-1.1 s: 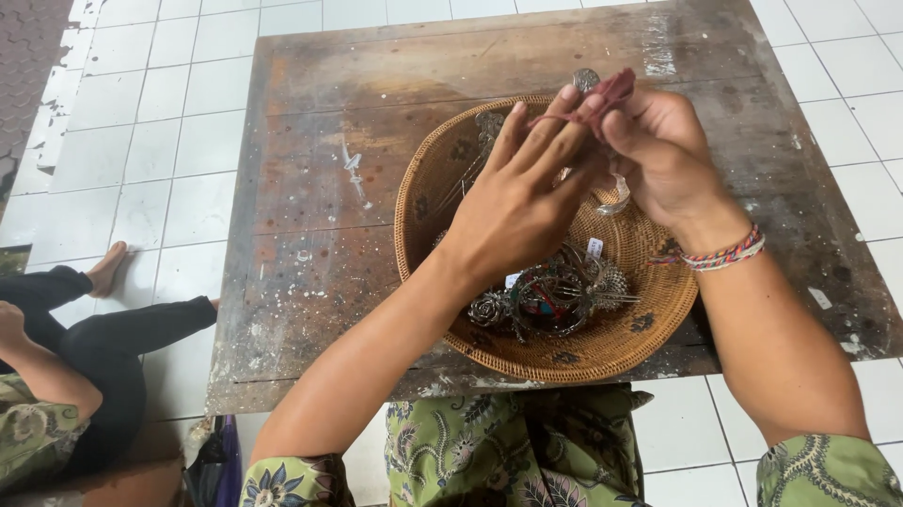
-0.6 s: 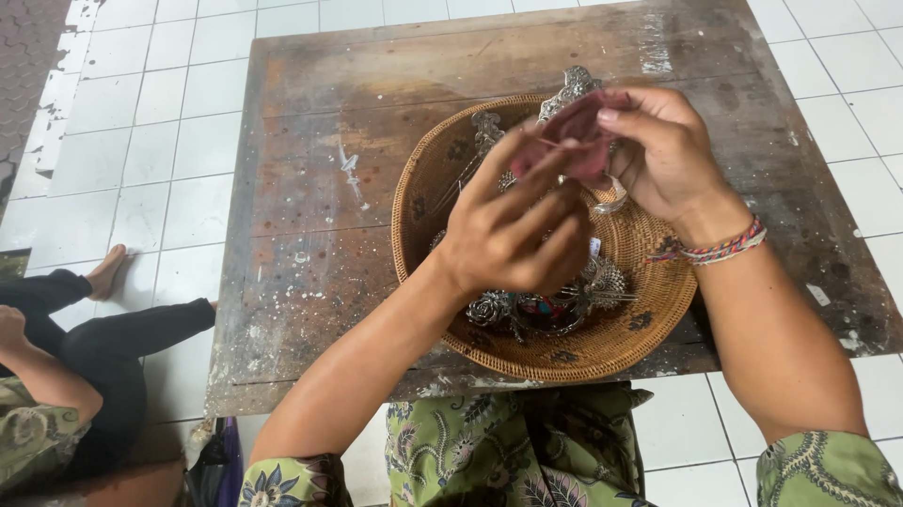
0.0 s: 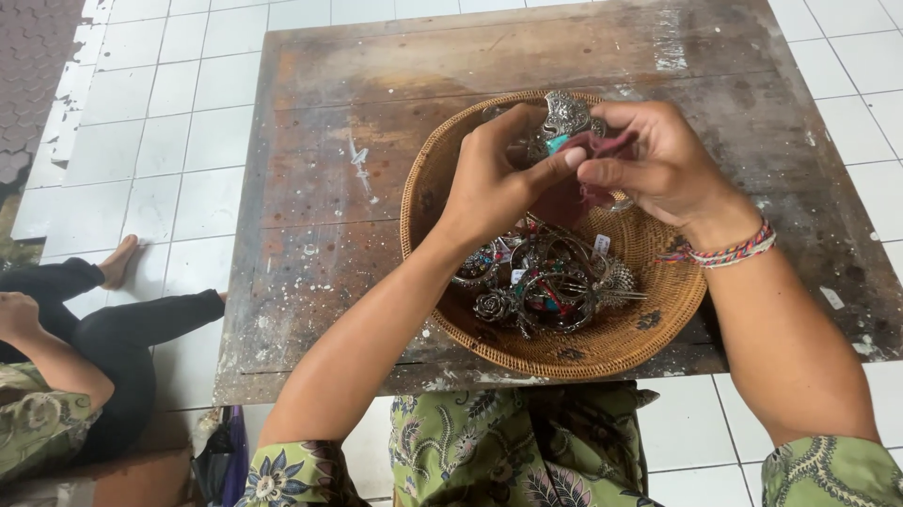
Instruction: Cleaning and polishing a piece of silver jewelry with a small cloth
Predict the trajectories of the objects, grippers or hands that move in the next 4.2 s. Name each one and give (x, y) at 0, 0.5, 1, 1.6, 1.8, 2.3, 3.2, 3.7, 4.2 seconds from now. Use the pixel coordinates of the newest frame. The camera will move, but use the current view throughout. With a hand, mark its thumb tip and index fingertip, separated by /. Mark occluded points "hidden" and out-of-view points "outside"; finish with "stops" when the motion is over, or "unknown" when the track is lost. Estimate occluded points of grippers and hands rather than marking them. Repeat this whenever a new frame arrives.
silver filigree brooch with turquoise stone: (564, 130) (561, 137) (567, 149) (545, 128) (535, 124) (549, 131) (542, 136) (543, 138) (549, 142)
small maroon polishing cloth: (581, 172) (592, 167) (600, 179) (609, 141) (645, 98) (603, 148) (616, 137) (625, 130) (601, 157)
left hand: (584, 155)/(554, 116) (550, 124)/(553, 154) (570, 142)/(571, 163) (528, 105)/(542, 123) (517, 97)/(533, 120) (531, 109)/(549, 121) (531, 109)/(538, 131) (534, 112)/(536, 134) (539, 118)/(543, 141)
right hand: (584, 165)/(573, 152) (595, 151)/(604, 146) (594, 133)/(625, 159) (615, 87)/(615, 87) (652, 71)/(668, 68) (583, 128)/(614, 118) (625, 122)/(613, 107) (633, 113)/(607, 95) (575, 142)/(594, 119)

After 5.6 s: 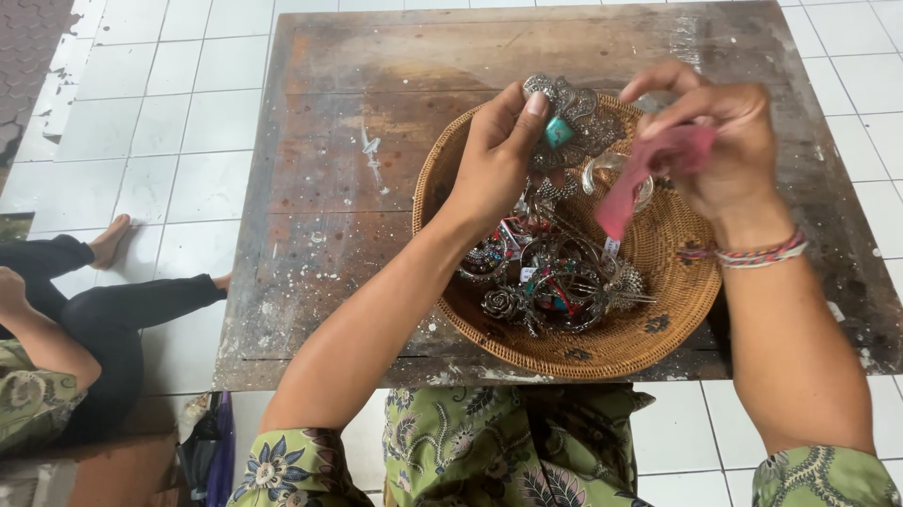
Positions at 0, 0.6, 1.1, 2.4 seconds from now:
silver filigree brooch with turquoise stone: (562, 125) (574, 142) (578, 135) (547, 124)
small maroon polishing cloth: (649, 169) (610, 171) (622, 164) (573, 105)
left hand: (544, 96)/(550, 121) (569, 118)/(566, 148) (565, 114)/(570, 138) (532, 98)/(558, 114)
right hand: (647, 133)/(660, 128) (609, 149)/(626, 151) (619, 138)/(627, 138) (580, 150)/(558, 136)

